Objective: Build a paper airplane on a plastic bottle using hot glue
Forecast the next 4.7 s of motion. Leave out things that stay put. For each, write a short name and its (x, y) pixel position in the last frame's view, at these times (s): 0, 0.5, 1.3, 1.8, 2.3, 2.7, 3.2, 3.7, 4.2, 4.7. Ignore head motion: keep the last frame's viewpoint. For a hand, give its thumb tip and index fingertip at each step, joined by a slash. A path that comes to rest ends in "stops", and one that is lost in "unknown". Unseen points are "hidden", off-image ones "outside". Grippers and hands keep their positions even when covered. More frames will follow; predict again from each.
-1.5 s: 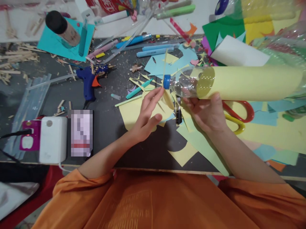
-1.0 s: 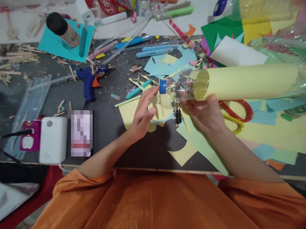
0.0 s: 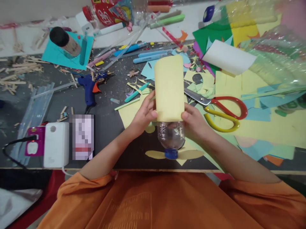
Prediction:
plastic bottle wrapped in yellow paper with propeller: (170, 103) (152, 120) (149, 117) (153, 112) (151, 113) (153, 110) (157, 106) (156, 106) (156, 105) (159, 101)
left hand: (155, 112)/(158, 92) (140, 96)/(138, 82) (136, 92)/(134, 82) (137, 94)/(138, 83) (138, 90)/(154, 92) (151, 103)/(142, 81) (152, 106)/(142, 81) (157, 112)/(148, 88) (162, 110)/(148, 85) (152, 100)/(152, 86)
right hand: (181, 112)/(166, 107) (163, 126)/(157, 109) (166, 122)/(164, 113) (157, 142)/(160, 110) (161, 139)/(156, 116) (161, 141)/(158, 115) (163, 139)/(161, 112) (161, 141)/(159, 112) (158, 135)/(161, 108) (164, 127)/(162, 101)

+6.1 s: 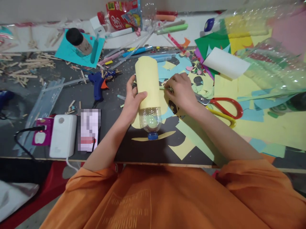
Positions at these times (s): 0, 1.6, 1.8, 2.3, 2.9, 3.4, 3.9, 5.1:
plastic bottle wrapped in yellow paper with propeller: (150, 95) (153, 125) (172, 76) (187, 105) (171, 91) (176, 96) (176, 97) (164, 106)
pale yellow rectangular paper scrap: (164, 100) (188, 85) stops
left hand: (146, 92)/(135, 75) (133, 112)/(127, 91) (127, 99)/(124, 84) (160, 119)/(159, 91) (148, 109)/(144, 87) (149, 110)/(148, 89) (156, 109)/(155, 88) (160, 102)/(156, 88)
right hand: (168, 87)/(165, 89) (166, 137)/(154, 118) (188, 95)/(183, 78) (198, 89)/(192, 97) (227, 88)/(218, 84) (221, 95)/(239, 69) (165, 107)/(160, 93) (169, 98)/(169, 85)

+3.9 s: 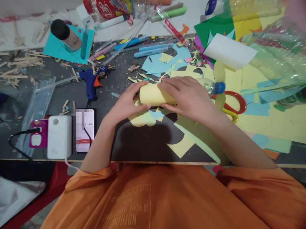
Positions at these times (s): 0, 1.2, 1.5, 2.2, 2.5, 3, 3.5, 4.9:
plastic bottle wrapped in yellow paper with propeller: (172, 93) (160, 103) (158, 103) (155, 92) (154, 93) (155, 95) (157, 94) (161, 90)
left hand: (152, 107)/(150, 84) (155, 100)/(151, 84) (151, 98)/(151, 85) (148, 94)/(137, 77) (155, 96)/(142, 77) (148, 92)/(148, 82) (153, 96)/(146, 75) (155, 102)/(147, 81)
right hand: (161, 105)/(155, 89) (164, 95)/(164, 80) (164, 100)/(163, 83) (157, 114)/(163, 84) (154, 119)/(161, 81) (157, 122)/(162, 83) (155, 120)/(167, 79) (160, 118)/(172, 79)

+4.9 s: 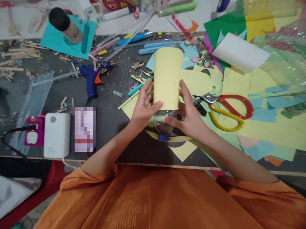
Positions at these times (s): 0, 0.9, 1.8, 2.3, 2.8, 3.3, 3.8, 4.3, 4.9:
plastic bottle wrapped in yellow paper with propeller: (167, 91) (167, 95) stops
light green rounded paper strip: hidden (149, 119) (145, 88) (181, 87) (178, 68) (188, 65) (186, 77) (181, 70) (178, 70)
left hand: (160, 103)/(152, 80) (147, 116)/(146, 113) (138, 87)/(131, 86) (173, 84)/(170, 83) (170, 71)/(170, 63) (186, 80)/(175, 83) (185, 78)/(172, 87) (170, 68)/(165, 74) (171, 70)/(163, 72)
right hand: (165, 121)/(179, 79) (167, 120)/(166, 86) (171, 119)/(167, 89) (191, 94)/(181, 93) (182, 60)/(185, 74) (188, 63)/(195, 83) (188, 75)/(192, 94) (187, 61)/(190, 81) (182, 65)/(189, 70)

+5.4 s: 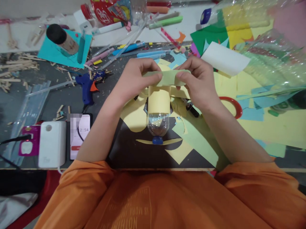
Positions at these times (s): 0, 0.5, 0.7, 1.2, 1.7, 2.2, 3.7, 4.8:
light green rounded paper strip: (166, 78) (165, 80) (164, 81) (166, 75) (165, 67) (164, 69) (177, 71) (170, 76)
left hand: (160, 76)/(158, 80) (166, 84)/(163, 80) (164, 86)/(164, 80) (164, 80)/(161, 72) (157, 73)/(155, 66) (156, 74)/(157, 67) (176, 76)/(164, 75) (169, 74)/(157, 80)
right hand: (170, 73)/(178, 78) (163, 79)/(170, 85) (165, 81)/(169, 86) (167, 73)/(171, 76) (182, 58)/(175, 64) (173, 67)/(183, 74) (169, 77)/(176, 78) (165, 80)/(177, 74)

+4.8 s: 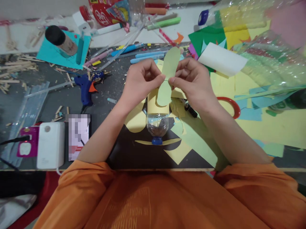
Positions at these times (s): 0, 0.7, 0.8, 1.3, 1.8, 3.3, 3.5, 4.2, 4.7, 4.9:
light green rounded paper strip: (168, 76) (165, 74) (166, 74) (166, 75) (167, 70) (178, 73) (174, 72) (186, 96) (169, 129) (173, 129)
left hand: (167, 75)/(155, 80) (167, 77)/(153, 85) (166, 77)/(154, 85) (167, 77)/(152, 87) (172, 70)/(157, 83) (162, 77)/(168, 75) (160, 76)/(168, 73) (172, 105)/(181, 91) (100, 92)/(81, 94) (101, 90)/(85, 93)
right hand: (163, 80)/(175, 74) (166, 74)/(172, 79) (163, 76)/(173, 84) (165, 79)/(172, 87) (164, 79)/(173, 87) (192, 53)/(175, 78) (176, 66)/(183, 69) (183, 93)/(184, 95) (167, 117)/(164, 120) (166, 116)/(164, 119)

